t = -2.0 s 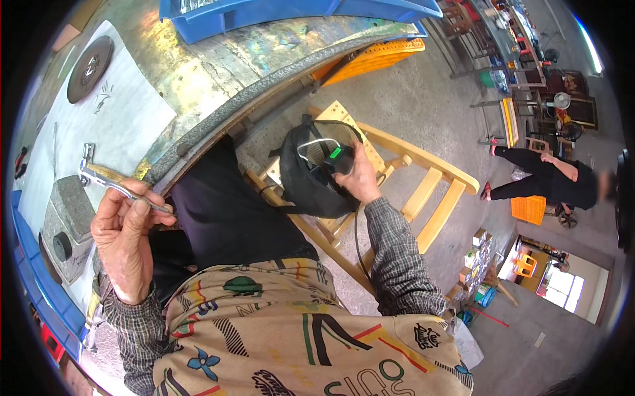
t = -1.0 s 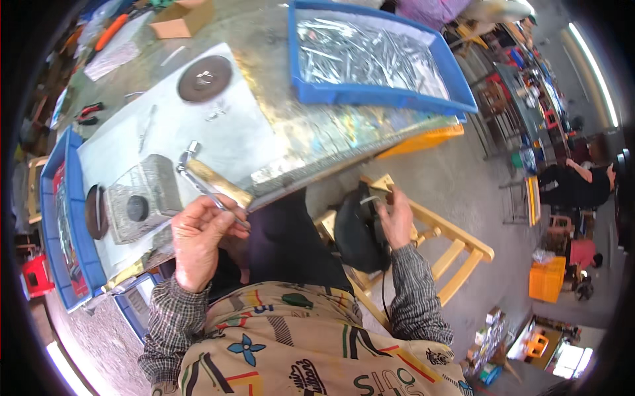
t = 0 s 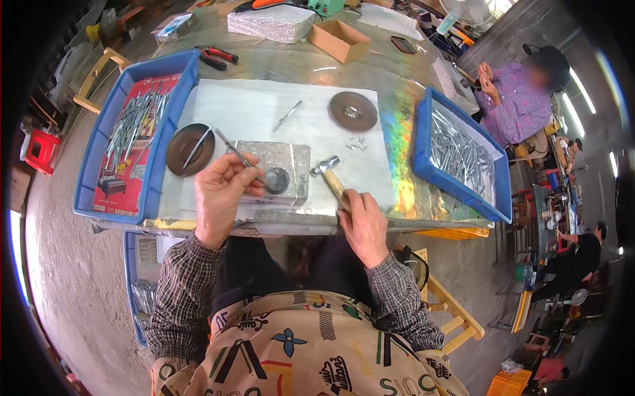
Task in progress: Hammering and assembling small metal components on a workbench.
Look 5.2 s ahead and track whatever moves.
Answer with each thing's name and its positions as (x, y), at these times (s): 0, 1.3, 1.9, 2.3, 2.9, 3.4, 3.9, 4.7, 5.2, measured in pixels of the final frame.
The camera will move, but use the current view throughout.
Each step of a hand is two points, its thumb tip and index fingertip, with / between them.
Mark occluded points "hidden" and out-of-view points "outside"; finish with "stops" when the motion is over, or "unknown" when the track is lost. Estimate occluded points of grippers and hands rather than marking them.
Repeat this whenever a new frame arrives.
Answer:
wooden-handled ball-peen hammer: (335, 185) (337, 186) (361, 178) (337, 168) (337, 163) (433, 153) (355, 174) (352, 188) (345, 192)
slim steel tool handle: (241, 158) (268, 158) (283, 163) (289, 158) (292, 160) (291, 159) (289, 155) (244, 157) (208, 141)
left hand: (251, 167)/(253, 159) (268, 168)/(270, 158) (275, 170)/(276, 161) (279, 172)/(278, 160) (279, 173)/(280, 160) (281, 173)/(280, 160) (279, 167)/(281, 156) (251, 163)/(258, 159) (205, 162)/(203, 152)
right hand: (343, 213)/(348, 192) (348, 210)/(350, 190) (376, 209)/(386, 181) (361, 207)/(370, 172) (367, 203)/(365, 167) (389, 206)/(393, 166) (375, 206)/(379, 181) (366, 210)/(368, 192) (358, 214)/(361, 196)

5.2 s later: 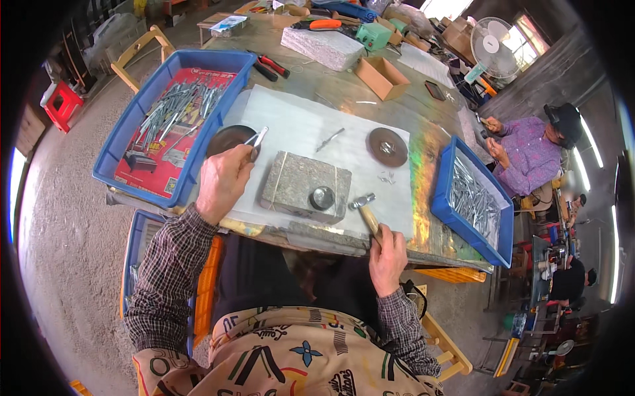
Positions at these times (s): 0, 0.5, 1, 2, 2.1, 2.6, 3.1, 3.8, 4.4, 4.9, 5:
slim steel tool handle: (256, 145) (248, 144) (236, 151) stops
slim steel tool handle: hidden hidden hidden hidden (176, 125) (195, 111) (270, 160) (292, 174) (290, 175) (283, 176) (284, 177)
tiny metal tip insert: hidden hidden hidden hidden hidden hidden (387, 182) (391, 204) (365, 219) (352, 230) (347, 230)
left hand: (249, 164)/(249, 154) (233, 161)/(234, 159) (178, 130)/(181, 128) (170, 138)/(171, 135) (171, 135)/(170, 131) (191, 127)/(193, 124) (272, 166)/(277, 164) (289, 181)/(291, 171) (287, 186)/(288, 174) (291, 187)/(292, 180) (296, 190)/(297, 182)
right hand: (377, 241)/(383, 225) (377, 242)/(382, 225) (378, 242)/(383, 224) (384, 220)/(390, 212) (387, 213)/(392, 205) (396, 191)/(397, 183) (394, 187)/(395, 186) (392, 212)/(393, 203) (369, 223)/(372, 220) (354, 233)/(359, 231) (350, 234)/(354, 232)

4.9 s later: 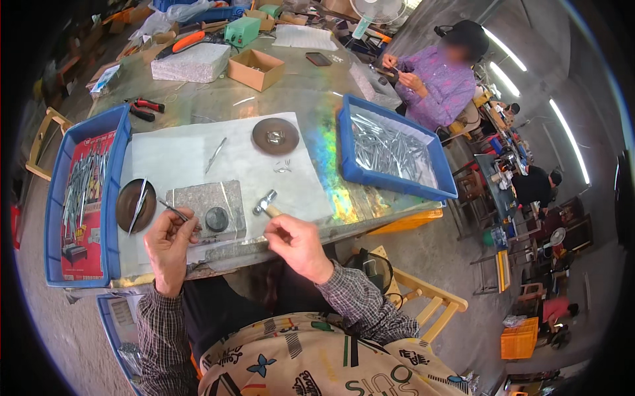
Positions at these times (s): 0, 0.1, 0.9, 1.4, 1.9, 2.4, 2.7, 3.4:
slim steel tool handle: (179, 214) (179, 216) (208, 230) (206, 232) (214, 236) (208, 237) (207, 232) (195, 197)
tiny metal tip insert: (265, 235) (260, 237) (241, 249) (243, 250) (243, 250) (242, 252) (240, 248) hidden
left hand: (190, 221)/(189, 213) (194, 223)/(192, 214) (217, 237)/(218, 230) (215, 238)/(218, 231) (220, 240)/(219, 230) (220, 242)/(221, 235) (220, 240)/(221, 234) (204, 208)/(204, 198)
right hand: (269, 237)/(272, 233) (264, 240)/(267, 236) (245, 254)/(245, 248) (248, 255)/(249, 249) (248, 255)/(250, 249) (249, 255)/(251, 248) (245, 252)/(246, 245) (302, 238)/(300, 220)

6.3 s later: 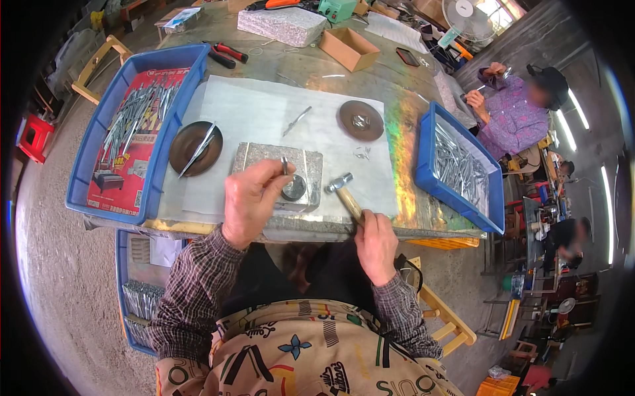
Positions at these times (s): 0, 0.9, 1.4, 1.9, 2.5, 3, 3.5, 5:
wooden-handled ball-peen hammer: (349, 202) (370, 176) (365, 177) (385, 179) (370, 201) (364, 206) (362, 200) (358, 204)
slim steel tool handle: (286, 168) (309, 172) (312, 172) (314, 173) (274, 153) (265, 156) (217, 141) (210, 153)
left hand: (285, 176)/(286, 171) (293, 181)/(294, 171) (295, 181)/(296, 169) (297, 184)/(297, 173) (279, 166)/(286, 160) (271, 169)/(276, 163) (214, 164)/(210, 150) (129, 135)/(130, 135)
right hand: (362, 229)/(366, 212) (395, 222)/(404, 193) (395, 218)/(402, 190) (394, 219)/(402, 197) (382, 228)/(389, 213) (373, 226)/(379, 213) (371, 221)/(377, 205) (364, 224)/(370, 206)

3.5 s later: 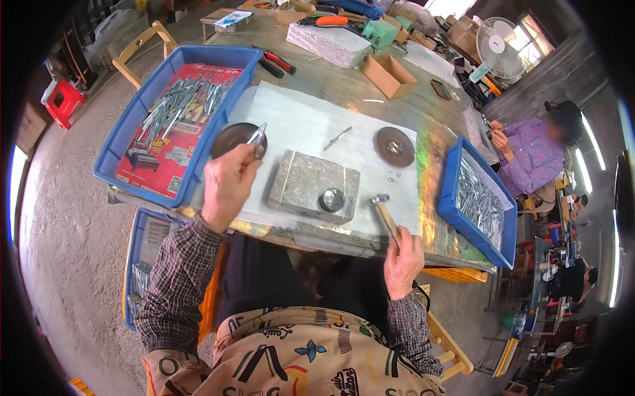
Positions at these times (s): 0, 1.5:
slim steel tool handle: (257, 144) (246, 154)
left hand: (257, 164)/(256, 150) (169, 121)/(170, 122)

